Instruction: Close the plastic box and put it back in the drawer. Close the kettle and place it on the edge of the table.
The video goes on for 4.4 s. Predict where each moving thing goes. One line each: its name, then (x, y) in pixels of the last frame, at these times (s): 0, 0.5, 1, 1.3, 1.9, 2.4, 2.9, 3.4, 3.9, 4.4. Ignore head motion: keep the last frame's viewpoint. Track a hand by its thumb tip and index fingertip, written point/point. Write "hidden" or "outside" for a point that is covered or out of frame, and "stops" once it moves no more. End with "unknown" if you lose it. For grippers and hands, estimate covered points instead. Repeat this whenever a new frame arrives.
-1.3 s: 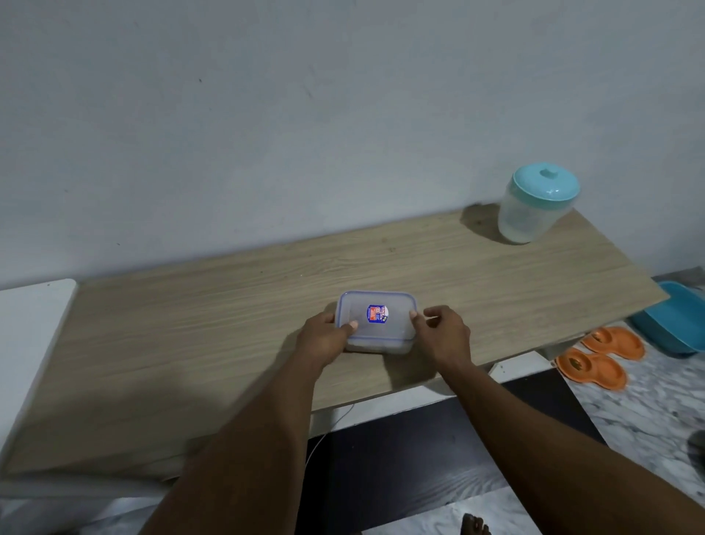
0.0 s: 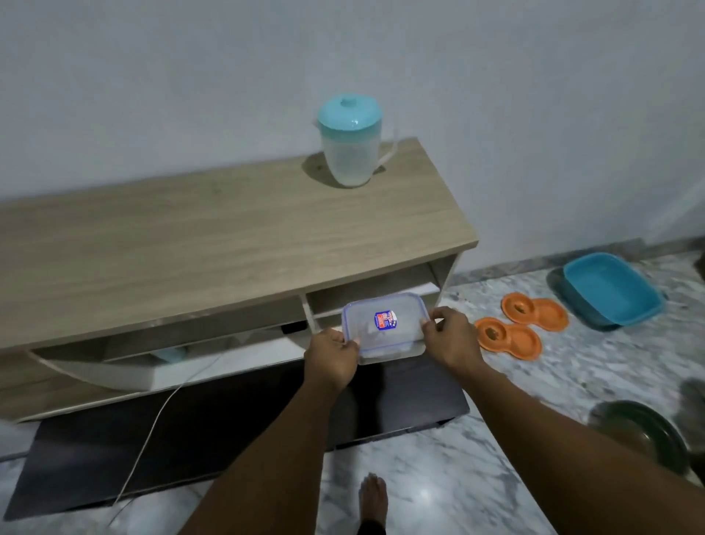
clear plastic box with blue-rimmed lid: (386, 327) (371, 297) (367, 291) (367, 289) (365, 287) (368, 285) (368, 285) hidden hidden hidden
left hand: (357, 342)/(351, 350) (354, 306)/(348, 316) (356, 331)/(347, 307) (362, 343)/(359, 306) (363, 346)/(357, 301) (362, 347)/(361, 309) (362, 188)/(336, 127) (364, 134)/(336, 72) (359, 137)/(342, 95) (355, 126)/(338, 87)
right hand: (423, 320)/(425, 321) (400, 290)/(402, 291) (388, 313)/(396, 289) (385, 330)/(387, 298) (382, 323)/(384, 291) (392, 321)/(390, 294) (400, 140)/(408, 136) (383, 88)/(395, 96) (373, 97)/(376, 111) (368, 88)/(369, 101)

